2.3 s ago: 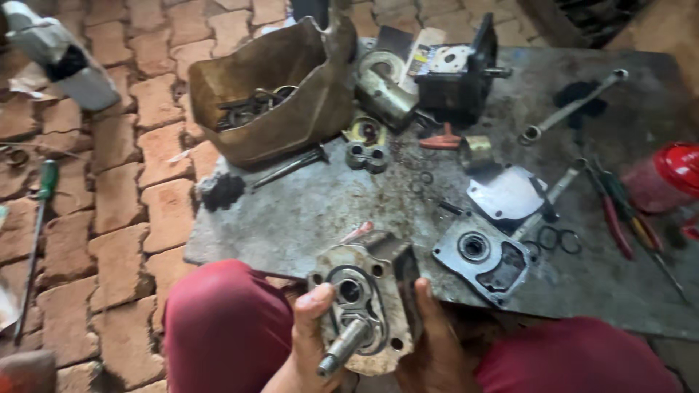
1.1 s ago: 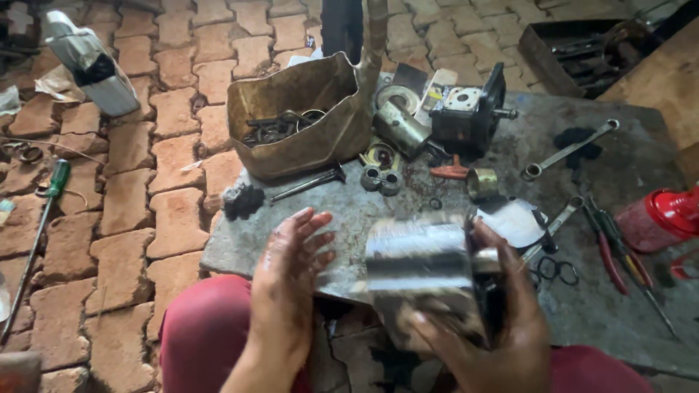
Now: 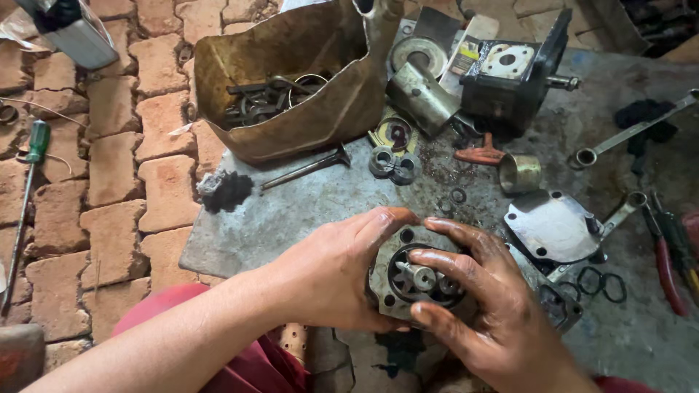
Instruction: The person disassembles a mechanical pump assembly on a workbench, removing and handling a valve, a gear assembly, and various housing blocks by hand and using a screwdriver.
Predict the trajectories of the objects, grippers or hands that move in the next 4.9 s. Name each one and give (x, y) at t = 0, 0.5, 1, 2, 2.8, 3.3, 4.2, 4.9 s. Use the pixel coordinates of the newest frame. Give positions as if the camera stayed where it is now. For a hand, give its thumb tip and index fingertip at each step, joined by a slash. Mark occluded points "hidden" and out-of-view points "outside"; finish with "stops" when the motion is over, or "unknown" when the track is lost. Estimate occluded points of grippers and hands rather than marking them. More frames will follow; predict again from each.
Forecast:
metal gear pump housing block: (421, 275) (425, 280) (406, 268) (394, 278) (392, 284) (399, 282) (345, 248) (384, 208)
long drive shaft with gear: (448, 286) (449, 285) (431, 267) (410, 254) (420, 267) (493, 241) (421, 247) hidden
short idler shaft with gear: (421, 279) (422, 281) (399, 260) (381, 267) (378, 269) (384, 272) hidden hidden
left hand: (403, 327)/(415, 220) (400, 327)/(415, 222) (388, 317)/(398, 212) (370, 330)/(389, 224) (374, 286)/(379, 257) (388, 299)/(387, 232) (350, 234)/(344, 188) (330, 181)/(376, 181)
right hand: (415, 312)/(413, 251) (406, 317)/(450, 228) (388, 327)/(441, 220) (399, 294)/(422, 241) (403, 291)/(419, 237) (485, 262)/(530, 230) (457, 249)/(446, 227) (360, 320)/(419, 245)

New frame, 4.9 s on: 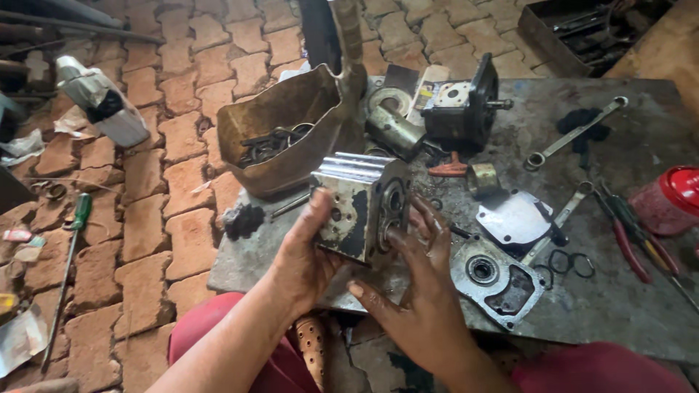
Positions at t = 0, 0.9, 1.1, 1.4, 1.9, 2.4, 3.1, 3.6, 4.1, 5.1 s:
metal gear pump housing block: (360, 207) (420, 224) (412, 225) (420, 230) (425, 223) (464, 216) (657, 268) outside outside (683, 270)
short idler shaft with gear: hidden hidden (362, 240) (366, 242) (381, 236) (348, 249) (348, 243) stops
pump flange plate with shaft seal: (495, 282) (495, 282) (495, 282) (495, 282) (495, 282) (495, 282) (495, 282) (514, 284) (512, 284) (474, 306)
left hand: (317, 190)/(354, 190) (373, 219)/(382, 233) (361, 222)/(363, 246) (349, 223)/(361, 231) (352, 217)/(358, 233) (340, 235)/(322, 241) (428, 287)/(419, 230) (484, 312)/(521, 246) (489, 319)/(509, 252) (515, 325)/(475, 248)
right hand: (349, 288)/(384, 224) (438, 252)/(425, 234) (432, 251)/(419, 235) (444, 256)/(424, 242) (465, 237)/(442, 229) (554, 225)/(490, 204) outside outside outside outside

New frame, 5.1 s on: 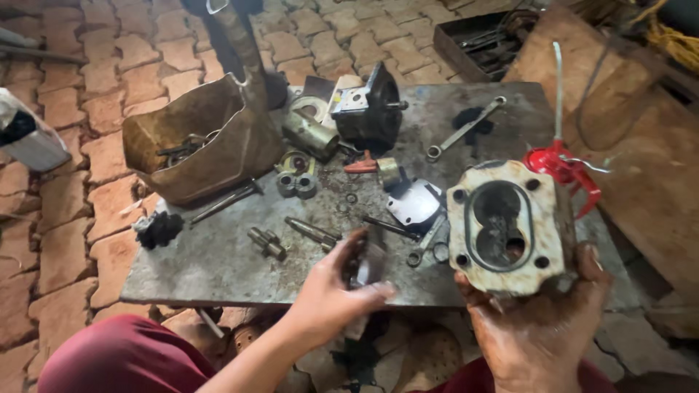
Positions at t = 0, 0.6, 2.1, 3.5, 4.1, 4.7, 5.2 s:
metal gear pump housing block: (511, 229) (388, 255) (366, 244) (316, 265) (312, 283) (308, 308) (333, 345)
pump flange plate with shaft seal: (365, 282) (269, 271) (276, 271) (265, 281) (297, 265) (332, 248) (335, 296)
left hand: (390, 289)/(368, 232) (243, 240)/(303, 241) (245, 243)/(299, 234) (254, 256)/(311, 245) (254, 259)/(306, 245) (262, 257)/(305, 243) (289, 301)/(315, 311)
right hand: (599, 253)/(547, 215) (432, 244)/(399, 218) (391, 238)/(384, 214) (323, 275)/(338, 242) (331, 325)/(370, 259) (329, 339)/(359, 280) (392, 325)/(386, 297)

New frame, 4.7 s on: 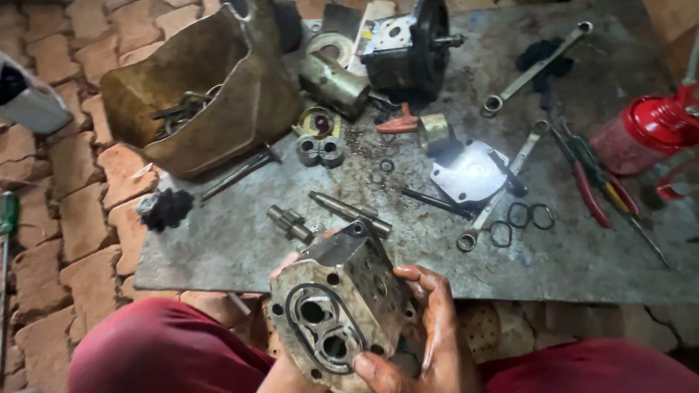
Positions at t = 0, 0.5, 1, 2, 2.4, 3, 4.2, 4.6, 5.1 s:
metal gear pump housing block: (339, 311) (369, 337) (369, 285) (427, 303) (401, 305) (361, 276) (366, 263) (340, 268) (340, 268)
pump flange plate with shaft seal: (366, 242) (370, 288) (336, 237) (380, 281) (364, 287) (335, 323) (371, 318) (307, 311) (307, 311)
left hand: (278, 251)/(331, 229) (316, 286)/(346, 292) (290, 266)/(326, 250) (342, 305)/(360, 286) (350, 324)/(366, 307) (324, 336)/(352, 312) (317, 308)/(326, 298) (267, 324)/(256, 277) (321, 261)/(314, 216)
right hand: (367, 353)/(398, 270) (440, 322)/(429, 280) (342, 354)/(423, 250) (492, 253)/(483, 254) (383, 339)/(419, 235) (327, 298)/(361, 224) (441, 307)/(453, 266) (445, 297)/(457, 262) (429, 291)/(439, 257)

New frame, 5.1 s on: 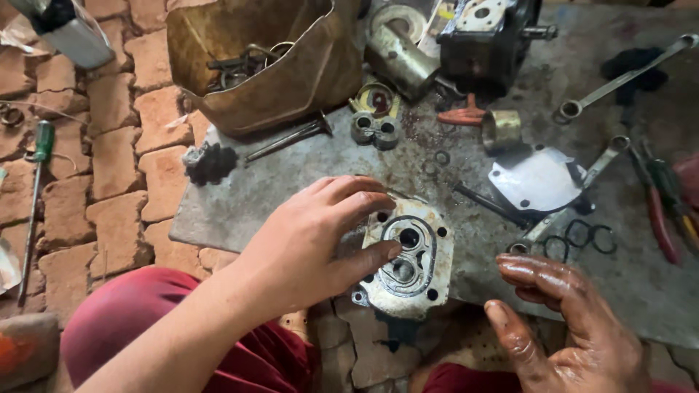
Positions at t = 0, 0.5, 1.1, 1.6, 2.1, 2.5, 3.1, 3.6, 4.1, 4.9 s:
left hand: (396, 255)/(394, 207) (391, 287)/(402, 246) (410, 300)/(388, 271) (403, 297)/(395, 263) (412, 299)/(396, 267) (409, 284)/(403, 249) (358, 202)/(345, 161) (375, 232)/(367, 175) (392, 282)/(402, 232) (412, 282)/(398, 259)
right hand: (495, 305)/(512, 271) (446, 303)/(462, 271) (428, 288)/(439, 251) (463, 292)/(477, 254) (457, 301)/(471, 263) (487, 296)/(468, 251) (473, 299)/(482, 272) (477, 289)/(484, 264) (451, 293)/(461, 264) (436, 288)/(455, 256)

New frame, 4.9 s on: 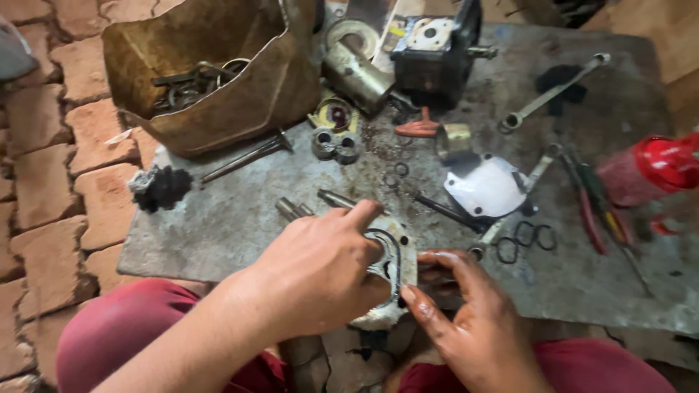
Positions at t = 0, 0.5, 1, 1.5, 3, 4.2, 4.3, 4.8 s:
screwdriver with dark green handle and yellow sleeve: (607, 216) (607, 216) (596, 181) (604, 198) (525, 275) (454, 303) (452, 301) (480, 282)
left hand: (383, 291)/(367, 268) (389, 272)/(364, 260) (376, 281)/(361, 238) (370, 336)/(366, 214) (375, 345)/(371, 206) (371, 341)/(369, 206) (371, 342)/(371, 207) (364, 336)/(378, 209)
right hand: (406, 292)/(421, 259) (551, 216)/(573, 195) (582, 191)/(612, 177) (597, 197)/(634, 199) (622, 276)/(587, 301) (548, 268)/(549, 256) (553, 268)/(548, 260) (595, 263)/(561, 269)

